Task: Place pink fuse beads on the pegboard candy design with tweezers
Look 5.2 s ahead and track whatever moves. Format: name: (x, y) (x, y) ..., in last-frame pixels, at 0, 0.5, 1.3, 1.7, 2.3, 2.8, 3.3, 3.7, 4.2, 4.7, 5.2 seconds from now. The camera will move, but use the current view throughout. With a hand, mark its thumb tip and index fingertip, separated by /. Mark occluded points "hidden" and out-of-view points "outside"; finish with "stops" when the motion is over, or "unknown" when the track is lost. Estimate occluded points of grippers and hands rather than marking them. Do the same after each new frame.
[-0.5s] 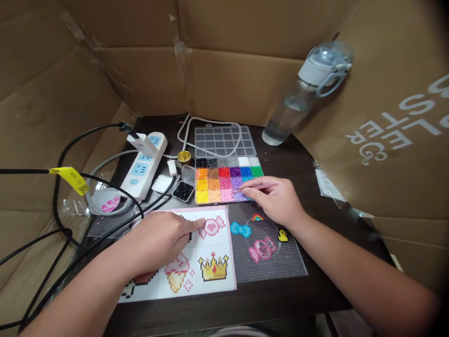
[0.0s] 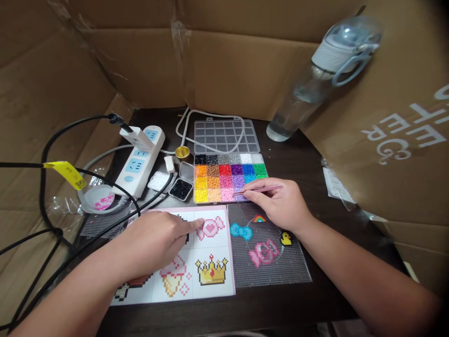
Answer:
pink tweezers: (257, 190) (257, 191) (346, 268) (312, 271) (313, 272) (312, 273) (310, 273) (310, 273) (328, 268) (260, 187) (259, 189)
right hand: (244, 191)/(243, 192) (244, 191)/(243, 193) (312, 253)/(316, 260) (291, 261)/(288, 270) (290, 263)/(290, 273) (291, 265)/(288, 274) (289, 264)/(286, 273) (288, 264)/(286, 272) (303, 257)/(302, 261) (247, 187)/(246, 187) (243, 191)/(243, 192)

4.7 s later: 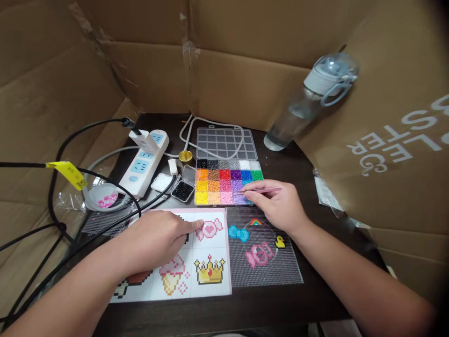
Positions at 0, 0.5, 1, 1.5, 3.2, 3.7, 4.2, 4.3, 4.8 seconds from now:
pink tweezers: (257, 191) (256, 194) (256, 193) (337, 234) (303, 274) (302, 274) (307, 273) (313, 271) (264, 186)
right hand: (245, 191)/(244, 191) (242, 194)/(241, 195) (244, 193)/(243, 195) (308, 236)/(313, 243) (284, 264)/(281, 272) (284, 266)/(281, 271) (288, 268)/(287, 272) (294, 265)/(292, 267) (249, 186)/(248, 186)

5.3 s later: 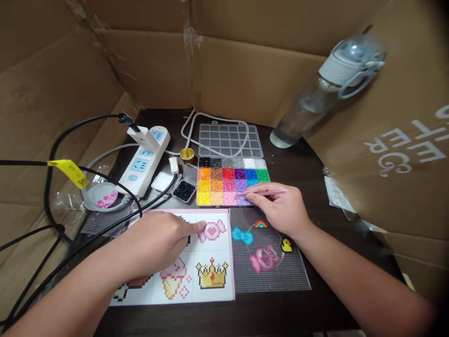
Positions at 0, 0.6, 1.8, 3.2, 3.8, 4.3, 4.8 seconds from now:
pink tweezers: (261, 194) (261, 194) (319, 284) (328, 277) (260, 196) stops
right hand: (247, 193)/(246, 195) (248, 192)/(248, 194) (298, 271)/(294, 281) (304, 263)/(304, 271) (246, 196)/(244, 197) stops

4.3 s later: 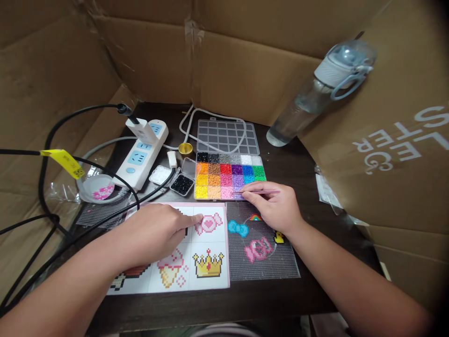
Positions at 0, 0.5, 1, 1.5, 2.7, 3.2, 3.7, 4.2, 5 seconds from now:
pink tweezers: (255, 192) (255, 192) (255, 192) (324, 212) (307, 269) (306, 269) (306, 268) (306, 270) (266, 192)
right hand: (242, 192)/(242, 193) (243, 191)/(241, 193) (242, 191)/(241, 192) (297, 206)/(299, 212) (287, 260)/(284, 266) (286, 261)/(283, 266) (286, 260)/(285, 268) (286, 260)/(285, 268) (250, 191)/(249, 190)

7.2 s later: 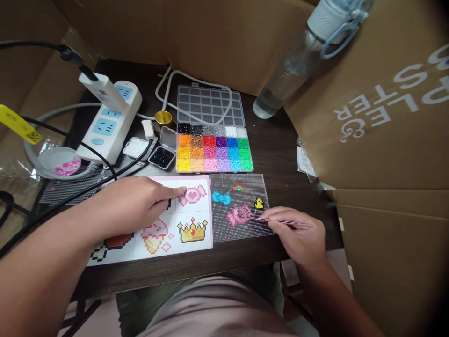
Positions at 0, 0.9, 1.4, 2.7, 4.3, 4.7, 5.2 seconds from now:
pink tweezers: (281, 222) (278, 222) (280, 222) (237, 159) (291, 223) (287, 225) (287, 228)
right hand: (267, 218)/(267, 224) (263, 218)/(261, 225) (266, 219)/(264, 225) (225, 159)/(223, 161) (277, 219)/(273, 224) (275, 221)/(271, 226) (274, 223)/(270, 228)

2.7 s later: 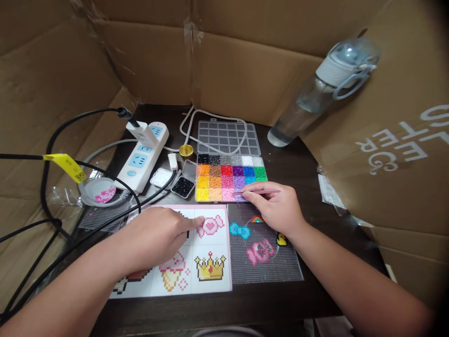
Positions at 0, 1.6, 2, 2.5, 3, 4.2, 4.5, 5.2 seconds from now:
pink tweezers: (256, 192) (323, 271) (319, 273) (319, 276) (321, 274) (305, 266) stops
right hand: (244, 191)/(242, 193) (305, 262)/(302, 269) (303, 265)/(299, 271) (302, 267)/(298, 273) (306, 266)/(304, 273) (290, 258)/(288, 267) stops

